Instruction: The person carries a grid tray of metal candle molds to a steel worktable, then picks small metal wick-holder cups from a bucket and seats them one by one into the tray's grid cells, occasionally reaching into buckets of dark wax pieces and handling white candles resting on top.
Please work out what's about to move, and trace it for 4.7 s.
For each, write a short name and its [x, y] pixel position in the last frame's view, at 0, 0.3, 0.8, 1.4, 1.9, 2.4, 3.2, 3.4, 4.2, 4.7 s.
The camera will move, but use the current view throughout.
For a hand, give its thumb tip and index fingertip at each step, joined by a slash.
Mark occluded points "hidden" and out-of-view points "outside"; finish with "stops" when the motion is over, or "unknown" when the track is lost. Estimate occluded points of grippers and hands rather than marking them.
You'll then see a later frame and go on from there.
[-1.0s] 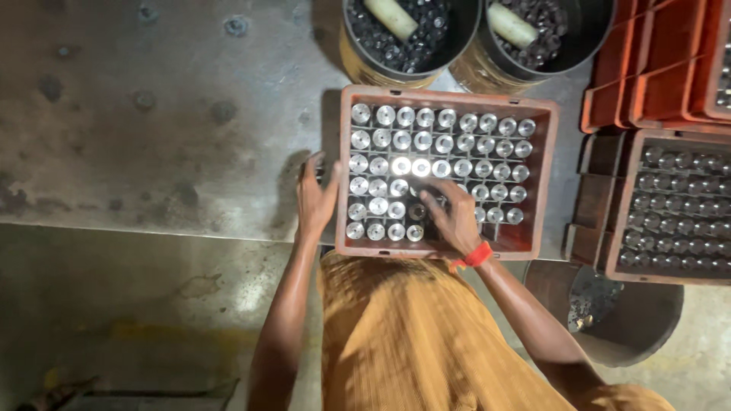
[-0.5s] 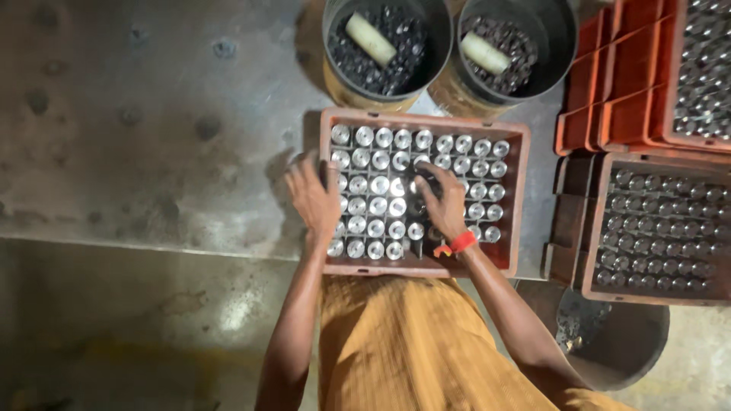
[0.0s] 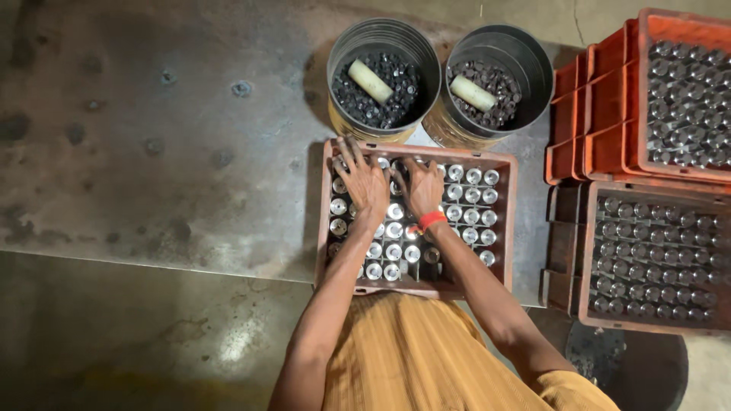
shiny metal cylinder: [382, 165] [381, 163] [379, 181] [382, 167] stops
shiny metal cylinder: [400, 170] [400, 169] [414, 191] [400, 171] stops
shiny metal cylinder: hidden hidden hidden [380, 182] [375, 199] [379, 188] stops
shiny metal cylinder: [396, 187] [396, 187] [398, 188] [399, 188] [408, 202] [397, 190] stops
left hand: [392, 168]/[369, 150] [394, 162]/[379, 146] [390, 184]/[377, 160] [393, 185]/[379, 175] [384, 208]/[375, 187] [389, 210]/[375, 201] [375, 235]/[375, 222] [383, 237]/[371, 226] [370, 253]/[378, 238] [382, 253]/[373, 240]
right hand: [392, 169]/[403, 158] [391, 169]/[398, 158] [404, 195]/[415, 178] [392, 187]/[401, 175] [401, 205]/[412, 189] [390, 216]/[398, 207] [407, 241]/[409, 226] [392, 240]/[397, 229] [406, 258]/[408, 241] [394, 261]/[400, 250]

